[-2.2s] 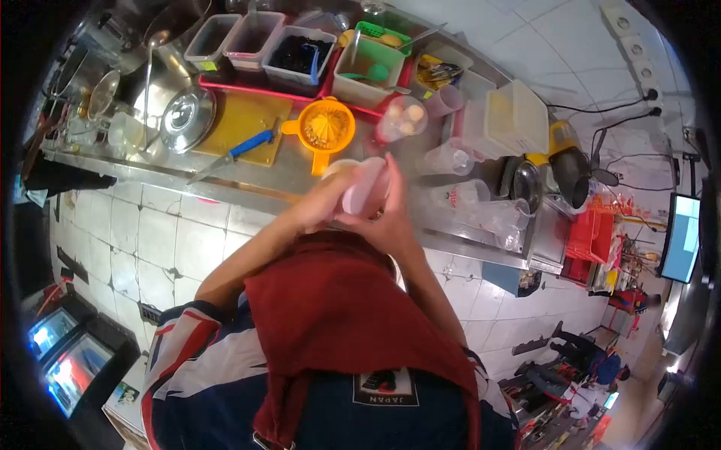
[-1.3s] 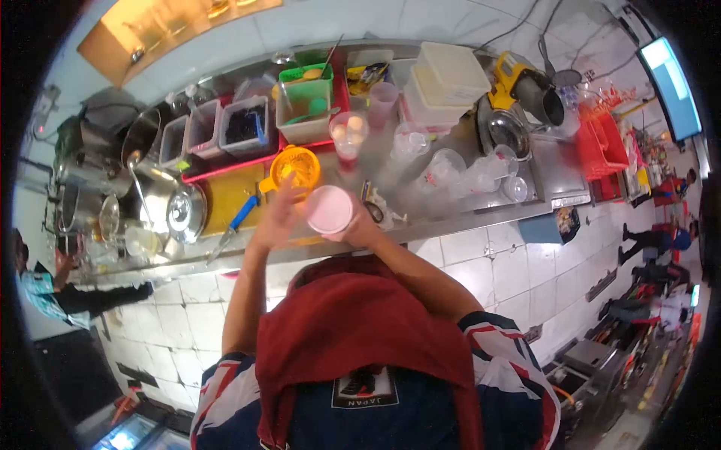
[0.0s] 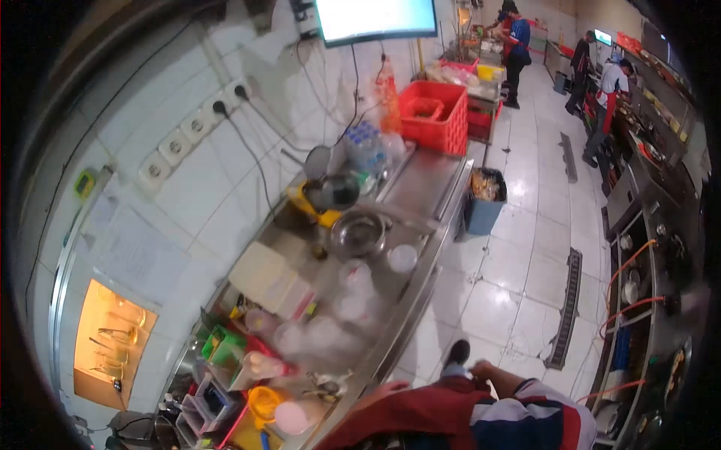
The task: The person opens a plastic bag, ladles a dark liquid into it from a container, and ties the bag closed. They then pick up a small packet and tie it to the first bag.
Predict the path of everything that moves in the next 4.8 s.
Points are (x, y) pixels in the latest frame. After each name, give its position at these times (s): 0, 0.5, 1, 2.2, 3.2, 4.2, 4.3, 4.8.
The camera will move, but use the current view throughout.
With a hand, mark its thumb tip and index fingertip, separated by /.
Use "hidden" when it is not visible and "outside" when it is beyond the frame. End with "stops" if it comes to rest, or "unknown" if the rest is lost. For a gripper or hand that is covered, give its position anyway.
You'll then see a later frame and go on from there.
right hand: (470, 380)/(467, 374) (466, 363)/(466, 364) (530, 269)/(528, 273) (583, 133)/(583, 137) (570, 85)/(570, 86) (563, 66)/(563, 67) (560, 57)/(559, 57) (554, 64)/(555, 65)

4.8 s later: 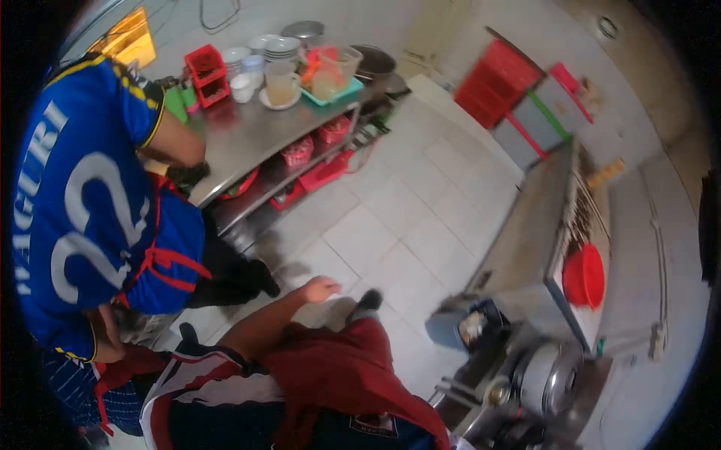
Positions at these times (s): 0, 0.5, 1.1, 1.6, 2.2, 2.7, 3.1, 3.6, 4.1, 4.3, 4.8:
clear plastic bag: hidden hidden hidden hidden hidden hidden hidden hidden (337, 33) (343, 13) (356, 5)
left hand: (334, 290)/(333, 294) (275, 246)/(277, 250) (316, 149)/(317, 154) (375, 174)/(375, 181) (331, 56)/(325, 60) (356, 77)/(348, 81) (360, 84)/(352, 90) (349, 78)/(340, 84) (339, 28)/(335, 28) (350, 10)/(340, 5) (351, 2)/(352, 4)
right hand: (463, 333)/(460, 335) (433, 176)/(431, 177) (352, 42)/(347, 39) (333, 50)/(322, 44) (333, 50)/(322, 44) (330, 60)/(319, 55) (329, 59)/(318, 57) (330, 57)/(320, 52) (340, 29)/(338, 29) (351, 9)/(349, 11) outside/(359, 6)

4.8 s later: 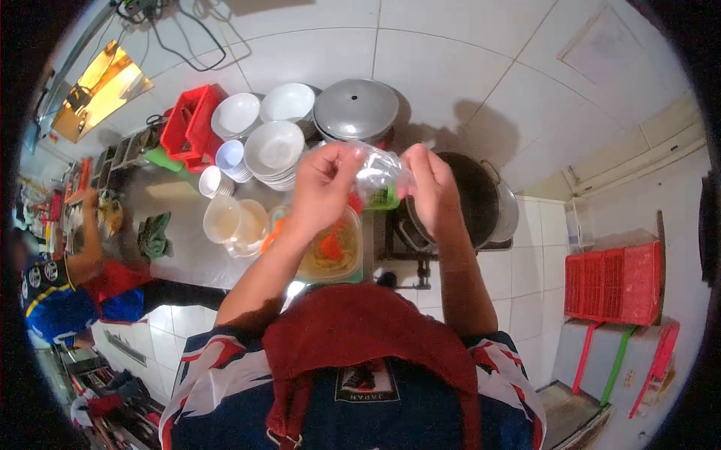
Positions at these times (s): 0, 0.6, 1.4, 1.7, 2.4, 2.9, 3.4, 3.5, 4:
clear plastic bag: (375, 171) (361, 179) (347, 190) (353, 191) (371, 200) (308, 198) (269, 211) (270, 213) (267, 221)
left hand: (360, 156)/(363, 165) (330, 162)/(346, 170) (290, 149)/(295, 166) (309, 164)/(307, 178) (360, 169)/(364, 171) (287, 168)/(288, 160) (259, 185)/(257, 175) (258, 188)/(256, 177) (252, 193)/(251, 180)
right hand: (404, 152)/(394, 169) (404, 152)/(389, 172) (411, 153)/(400, 176) (412, 151)/(407, 166) (367, 188)/(364, 153) (378, 182)/(380, 176) (366, 180)/(362, 161) (365, 187)/(361, 172) (369, 188)/(371, 186)

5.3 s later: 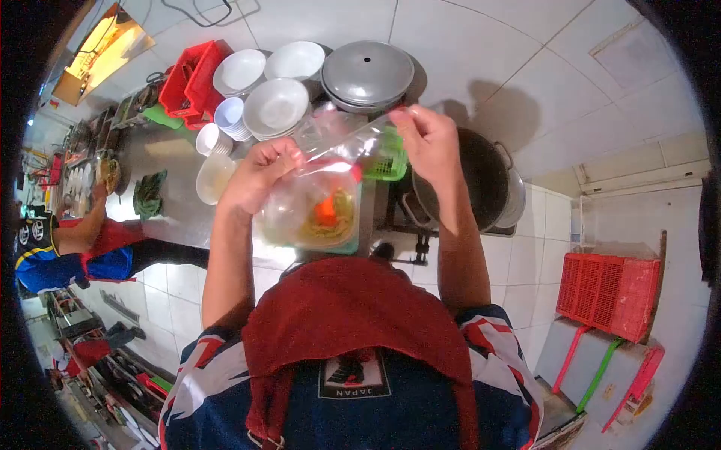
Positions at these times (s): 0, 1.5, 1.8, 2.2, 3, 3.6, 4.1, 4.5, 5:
clear plastic bag: (287, 205) (320, 215) (252, 201) (217, 186) (232, 209) (183, 365) (150, 418) (133, 406) (104, 369)
clear plastic bag: (347, 144) (343, 166) (252, 187) (212, 170) (245, 181) (168, 336) (138, 405) (125, 400) (101, 365)
left hand: (297, 156)/(297, 164) (343, 177)/(347, 157) (253, 180)/(257, 171) (209, 168)/(210, 159) (221, 166)/(230, 160) (161, 336)/(169, 334) (140, 408)/(142, 411) (124, 400)/(129, 405) (101, 363)/(105, 367)
right hand: (392, 119)/(399, 124) (350, 170)/(352, 154) (386, 151)/(397, 135) (369, 142)/(376, 138) (273, 176)/(276, 168) (164, 327)/(166, 320) (135, 397)/(133, 394) (124, 397)/(121, 396) (102, 368)/(102, 367)

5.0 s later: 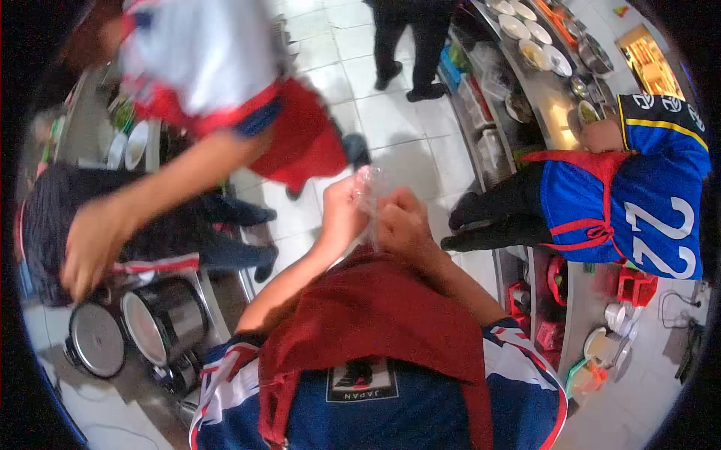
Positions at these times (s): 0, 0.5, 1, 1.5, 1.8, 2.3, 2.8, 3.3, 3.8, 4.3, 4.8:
clear plastic bag: (367, 208) (347, 55) outside outside outside outside outside outside outside outside outside
clear plastic bag: (370, 189) (343, 45) outside outside outside outside outside outside outside outside outside
left hand: (369, 181)/(362, 199) (343, 51)/(337, 36) outside outside outside outside outside outside outside outside outside
right hand: (380, 208)/(388, 214) (357, 47)/(360, 41) outside outside outside outside outside outside outside outside outside

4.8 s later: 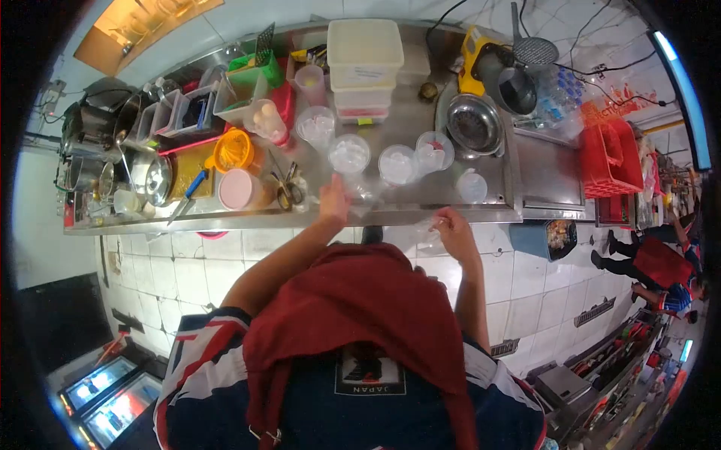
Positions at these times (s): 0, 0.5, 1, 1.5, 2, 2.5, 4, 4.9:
clear plastic bag: (428, 234) (357, 223) (207, 173) (148, 158) (147, 159) (140, 166) (125, 147) (112, 153)
left hand: (341, 183)/(338, 184) (330, 198)/(325, 191) (209, 176)/(201, 165) (147, 154)/(146, 149) (146, 161)/(146, 153) (137, 165)/(141, 163) (123, 153)/(126, 151) (107, 159)/(110, 156)
right hand: (436, 221)/(435, 219) (365, 208)/(365, 207) (214, 182)/(217, 173) (298, 160)/(306, 160) (146, 156)/(152, 145) (144, 164)/(145, 161) (125, 147)/(127, 145) (114, 154)/(117, 146)

